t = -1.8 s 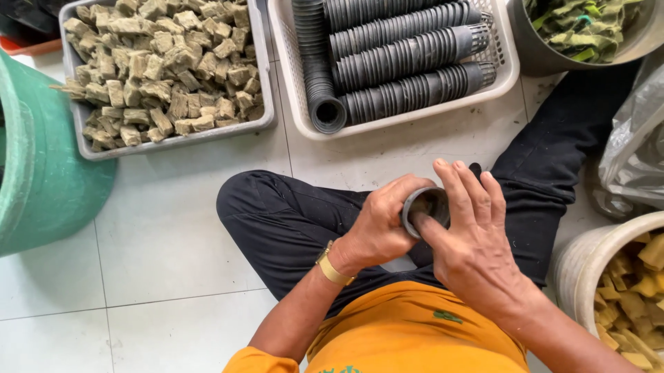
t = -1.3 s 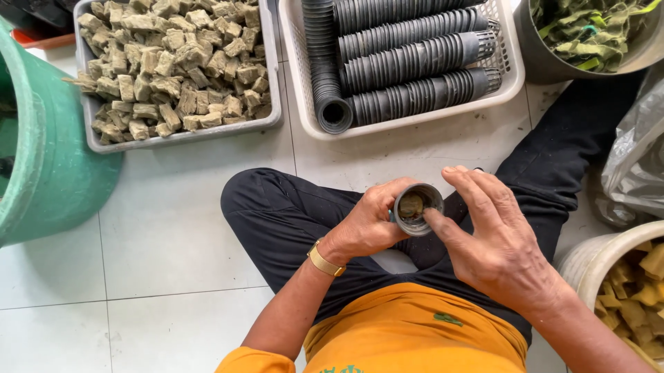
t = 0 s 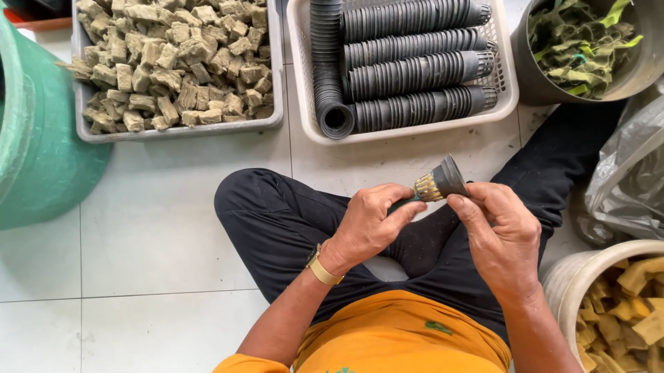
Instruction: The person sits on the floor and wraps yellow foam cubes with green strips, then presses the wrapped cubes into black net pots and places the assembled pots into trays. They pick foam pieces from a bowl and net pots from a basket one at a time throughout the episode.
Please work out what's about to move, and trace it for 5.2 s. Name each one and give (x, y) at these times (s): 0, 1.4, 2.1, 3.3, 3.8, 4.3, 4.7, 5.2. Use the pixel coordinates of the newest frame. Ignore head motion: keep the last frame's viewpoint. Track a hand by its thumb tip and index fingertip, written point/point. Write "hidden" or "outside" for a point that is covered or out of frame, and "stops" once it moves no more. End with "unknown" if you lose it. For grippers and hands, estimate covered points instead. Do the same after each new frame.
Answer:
black net pot with foam and teal strip: (440, 181) (418, 203) (272, 163) hidden hidden hidden hidden hidden
left hand: (423, 209)/(414, 199) (404, 245)/(396, 171) (287, 193)/(246, 150) (343, 224)/(336, 204) (340, 223)/(335, 203) (262, 209)/(248, 188) (351, 228)/(359, 208) (354, 228)/(354, 225)
right hand: (457, 199)/(463, 188) (433, 219)/(440, 205) (382, 212)/(384, 210) (370, 198)/(360, 191) (376, 200)/(375, 179) (407, 188)/(410, 170) (397, 203)/(396, 189) (375, 217)/(376, 212)

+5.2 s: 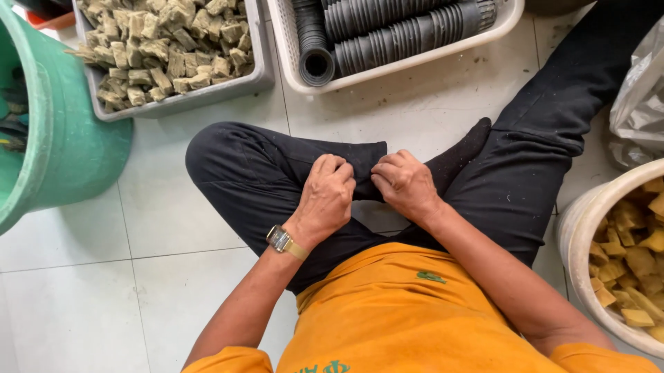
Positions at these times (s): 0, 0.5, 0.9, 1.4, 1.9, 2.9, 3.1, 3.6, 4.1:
left hand: (349, 187)/(349, 184) (345, 188)/(348, 184) (347, 189)/(348, 185) (309, 186)/(311, 184) (175, 221)/(211, 191) (210, 260)/(236, 262) (211, 261)/(234, 260) (251, 224)/(258, 218) (308, 99)/(284, 70)
right hand: (374, 174)/(374, 169) (383, 178)/(374, 170) (394, 179)/(386, 178) (402, 138)/(405, 121) (300, 177)/(329, 179) (331, 164)/(324, 163) (335, 137)/(333, 126) (472, 148)/(472, 147) (488, 89)/(497, 65)

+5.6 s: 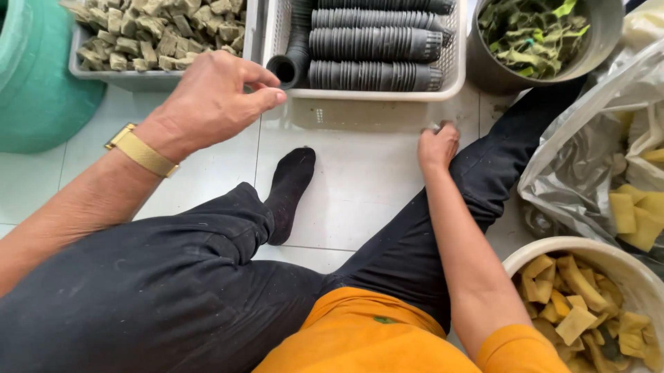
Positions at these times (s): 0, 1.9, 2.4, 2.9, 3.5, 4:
light green fabric strip: (565, 8) (565, 8) (565, 8) (565, 8) outside outside
left hand: (280, 94)/(273, 82) outside/(248, 358) (81, 261)/(74, 252) (209, 10)/(211, 18) (298, 103)/(308, 83) (358, 7)/(376, 6)
right hand: (429, 127)/(438, 128) (429, 151)/(403, 185) (510, 100)/(500, 99) (579, 66)/(594, 74) outside (375, 25)/(374, 28)

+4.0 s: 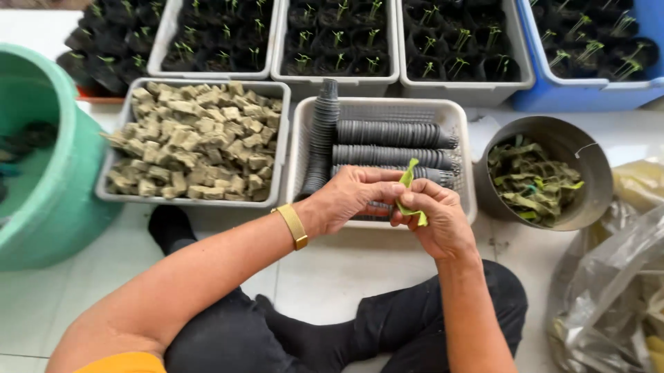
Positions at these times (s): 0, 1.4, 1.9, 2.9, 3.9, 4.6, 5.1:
light green fabric strip: (407, 192) (392, 224) (362, 231) (395, 262) (407, 254) (375, 270) (376, 272)
left hand: (399, 187)/(411, 180) (367, 227)/(372, 209) (368, 211)/(370, 215) (387, 258)/(389, 254) (382, 272)/(391, 266) (381, 258)/(378, 263) (381, 261)/(376, 267)
right hand: (409, 191)/(408, 192) (427, 225)/(424, 216) (393, 236)/(391, 225) (408, 230)/(406, 219) (403, 255)/(398, 241) (402, 242)/(399, 245) (392, 247)/(392, 248)

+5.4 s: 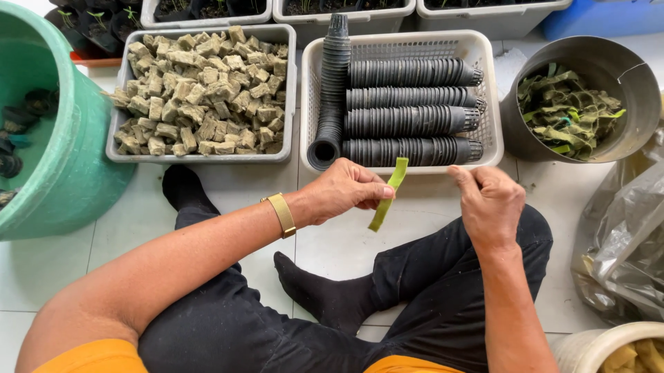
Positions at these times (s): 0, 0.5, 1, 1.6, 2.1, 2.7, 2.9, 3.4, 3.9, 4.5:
light green fabric strip: (389, 194) (385, 189) (390, 203) (389, 197) (389, 214) (388, 201) (395, 212) (384, 198) (388, 188) (404, 206)
left hand: (390, 191)/(391, 197) (383, 184)/(383, 189) (388, 198)/(390, 201) (387, 193)/(388, 198) (386, 211)/(389, 214) (382, 218)/(391, 212) (386, 201)/(388, 202) (376, 176)/(376, 178) (366, 167)/(370, 174) (368, 213)/(381, 192)
right hand: (453, 175)/(456, 172) (410, 192)/(407, 196) (400, 199)/(398, 193) (404, 201)/(404, 191) (417, 189)/(420, 192) (389, 205)/(394, 196) (399, 202)/(398, 197) (394, 214)/(392, 204) (417, 210)/(411, 201) (428, 193)/(425, 184)

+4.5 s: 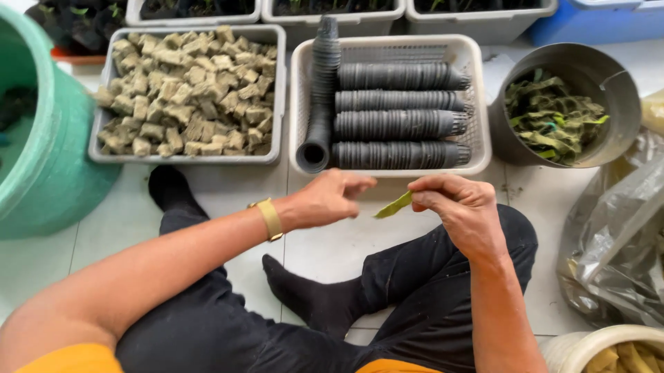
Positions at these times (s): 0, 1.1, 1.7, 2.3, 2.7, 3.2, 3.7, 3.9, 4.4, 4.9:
light green fabric strip: (396, 204) (362, 207) (363, 208) (373, 202) (377, 203) outside outside outside (545, 348) (456, 296)
split yellow foam piece: hidden hidden hidden hidden hidden hidden hidden outside (533, 271) (429, 223)
left hand: (360, 210)/(374, 189) (369, 177)/(374, 193) (373, 188)/(377, 200) (366, 218)/(369, 218) (372, 216)/(378, 218) (370, 234)/(376, 223) (364, 257)/(374, 242) (372, 257)/(381, 244) (462, 288)/(473, 270) (416, 254)/(410, 254)
right hand: (421, 191)/(418, 182) (385, 190)/(385, 160) (382, 194)/(379, 184) (394, 182)/(388, 176) (394, 185)/(389, 174) outside outside outside (574, 322)/(561, 309) (458, 272)/(448, 265)

